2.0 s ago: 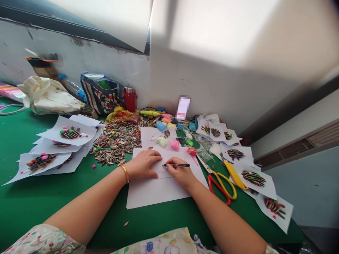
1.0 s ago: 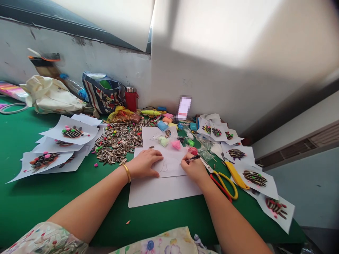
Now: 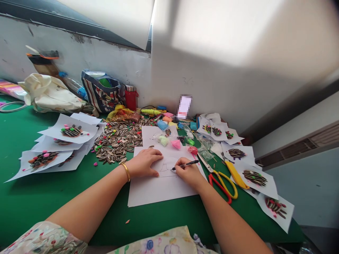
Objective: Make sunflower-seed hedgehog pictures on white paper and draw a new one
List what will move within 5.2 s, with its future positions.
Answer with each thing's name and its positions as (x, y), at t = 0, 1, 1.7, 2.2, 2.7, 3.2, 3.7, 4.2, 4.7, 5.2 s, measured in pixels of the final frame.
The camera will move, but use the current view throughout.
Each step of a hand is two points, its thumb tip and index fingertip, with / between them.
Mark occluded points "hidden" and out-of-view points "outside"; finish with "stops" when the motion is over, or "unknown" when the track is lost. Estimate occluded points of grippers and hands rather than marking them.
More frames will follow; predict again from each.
black pen: (185, 165) (194, 159) (190, 170) (187, 169) (187, 169) (188, 169) (188, 168) (194, 165) stops
right hand: (177, 168)/(176, 169) (187, 162)/(186, 164) (180, 170)/(177, 170) (178, 169)/(175, 170) (178, 170)/(176, 171) (179, 169)/(176, 171) (180, 168)/(177, 169) (185, 166)/(182, 167) stops

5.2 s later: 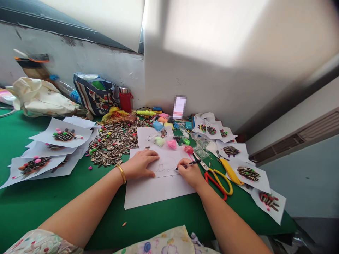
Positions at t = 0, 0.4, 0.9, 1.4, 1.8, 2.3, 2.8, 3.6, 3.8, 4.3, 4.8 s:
black pen: (188, 164) (188, 164) (188, 164) (177, 167) (176, 168) (176, 168) (176, 168) (175, 170) (175, 170) (176, 169) (172, 172)
right hand: (180, 167)/(178, 169) (181, 167)/(179, 168) (181, 166)/(179, 168) (170, 166)/(166, 166) (169, 167)/(166, 167) (169, 167)/(165, 167) (169, 167)/(165, 167) (168, 170)/(164, 171) (168, 170)/(164, 171) (169, 169)/(165, 169) (165, 172)/(161, 172)

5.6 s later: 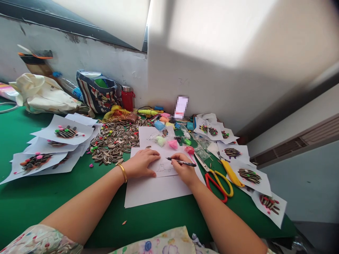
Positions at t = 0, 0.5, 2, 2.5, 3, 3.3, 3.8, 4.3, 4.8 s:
right hand: (173, 160)/(171, 159) (169, 163)/(167, 163) (170, 161)/(168, 161) (170, 161)/(167, 160) (171, 162)/(168, 162) (171, 163)/(169, 164) (172, 165)/(170, 166) (173, 166)/(170, 167) (174, 167)/(172, 168)

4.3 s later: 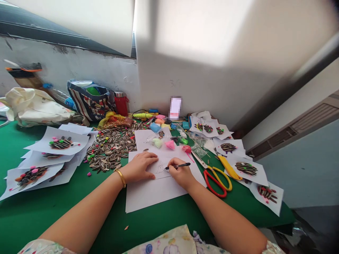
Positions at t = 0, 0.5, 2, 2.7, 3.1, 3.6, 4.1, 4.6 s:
right hand: (171, 167)/(169, 168) (172, 168)/(171, 169) (171, 166)/(169, 167) (173, 167)/(171, 168) (173, 168)/(171, 169) (169, 162)/(166, 161) stops

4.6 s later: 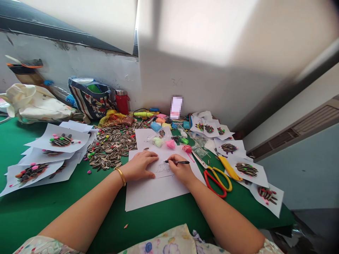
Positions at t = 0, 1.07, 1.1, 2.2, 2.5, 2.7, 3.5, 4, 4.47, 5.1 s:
right hand: (170, 161)/(168, 162) (173, 163)/(170, 164) (173, 162)/(171, 164) (175, 165)/(173, 167) (175, 166)/(173, 168) (176, 167)/(173, 168) (170, 160)/(167, 159) (171, 160)/(168, 160) (171, 160)/(169, 161) (173, 161)/(171, 163)

